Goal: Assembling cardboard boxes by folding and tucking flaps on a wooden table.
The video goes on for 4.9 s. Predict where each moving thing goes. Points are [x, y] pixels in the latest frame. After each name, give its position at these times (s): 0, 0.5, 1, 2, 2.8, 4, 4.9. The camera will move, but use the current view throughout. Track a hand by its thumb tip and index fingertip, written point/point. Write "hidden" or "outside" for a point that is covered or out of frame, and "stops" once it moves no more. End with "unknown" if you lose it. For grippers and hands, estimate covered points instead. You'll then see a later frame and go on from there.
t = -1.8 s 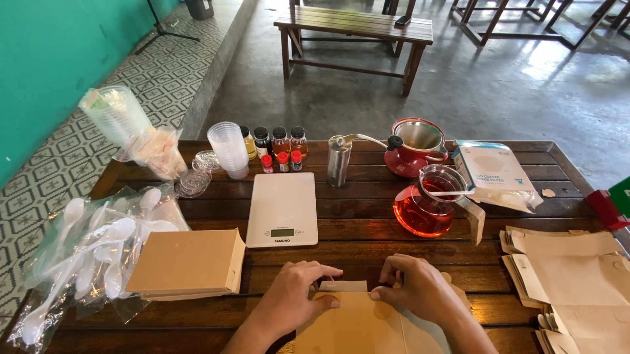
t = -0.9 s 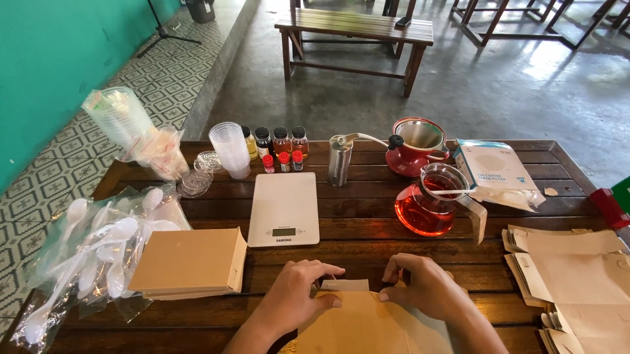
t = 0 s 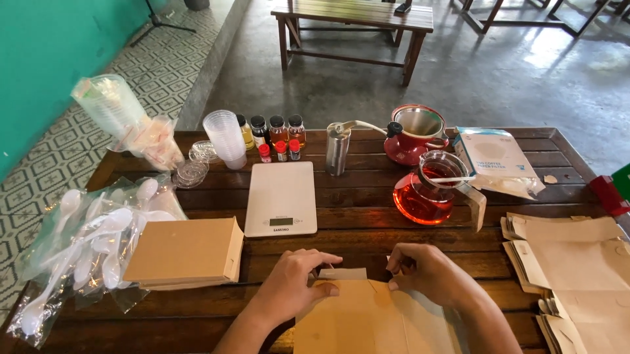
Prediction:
left hand: [339, 294]/[342, 262] [338, 293]/[341, 261] [338, 294]/[341, 261] [338, 294]/[341, 261] [339, 294]/[340, 260] [340, 293]/[341, 261] outside/[413, 316]
right hand: [391, 286]/[395, 274] [371, 282]/[390, 274] [394, 287]/[392, 256] [414, 301]/[412, 297] [403, 287]/[414, 284] [432, 291]/[422, 295] [399, 286]/[414, 281]

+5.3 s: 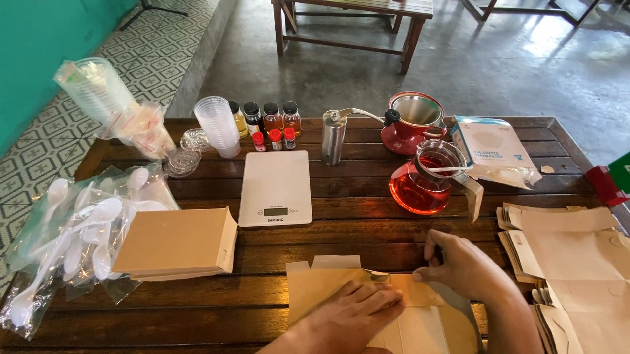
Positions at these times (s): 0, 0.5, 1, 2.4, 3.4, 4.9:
left hand: outside/[402, 302] [393, 353]/[402, 306] [396, 353]/[402, 307] outside/[400, 309] [394, 351]/[399, 310] [379, 348]/[392, 302]
right hand: [416, 279]/[430, 265] [412, 278]/[427, 264] [431, 280]/[446, 261] [394, 280]/[416, 265] [427, 277]/[437, 261] [424, 277]/[428, 256]

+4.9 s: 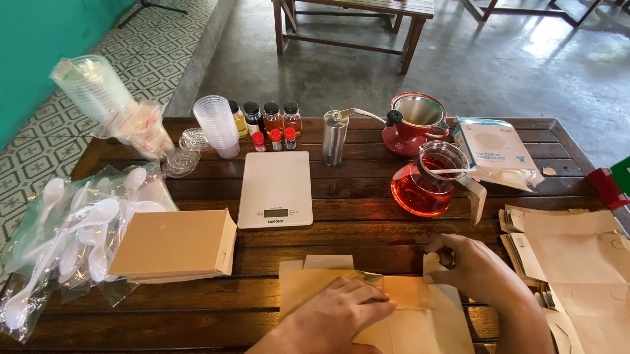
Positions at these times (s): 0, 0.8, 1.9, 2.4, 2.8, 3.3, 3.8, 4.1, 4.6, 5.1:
left hand: [383, 353]/[396, 306] outside/[395, 305] outside/[381, 325] outside/[386, 320] stops
right hand: [427, 280]/[431, 259] [435, 295]/[429, 282] [430, 277]/[434, 277] [431, 273]/[440, 280] [427, 274]/[441, 283] [435, 271]/[445, 284] [449, 267]/[458, 274] [443, 273]/[451, 278] [437, 283]/[432, 281] [441, 291]/[427, 275]

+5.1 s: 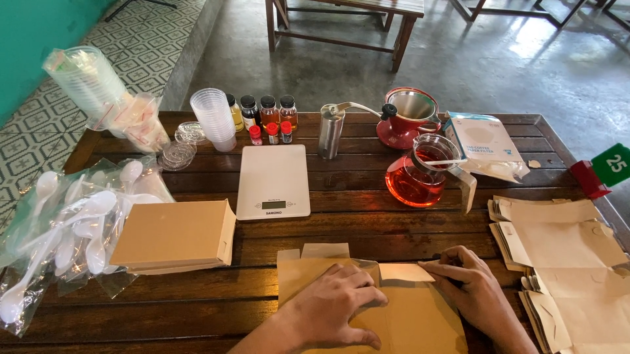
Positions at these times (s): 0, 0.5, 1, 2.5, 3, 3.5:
flat brown cardboard box blank: [368, 307] [367, 319] [365, 317] [345, 309] [346, 336] [385, 309]
left hand: [379, 349]/[383, 305] [382, 349]/[384, 302] [381, 349]/[382, 303] [286, 300]/[288, 270] outside/[263, 322] outside
right hand: [432, 277]/[419, 263] [434, 278]/[425, 263] [433, 277]/[431, 263] [478, 316]/[478, 311] outside [447, 286]/[439, 276]

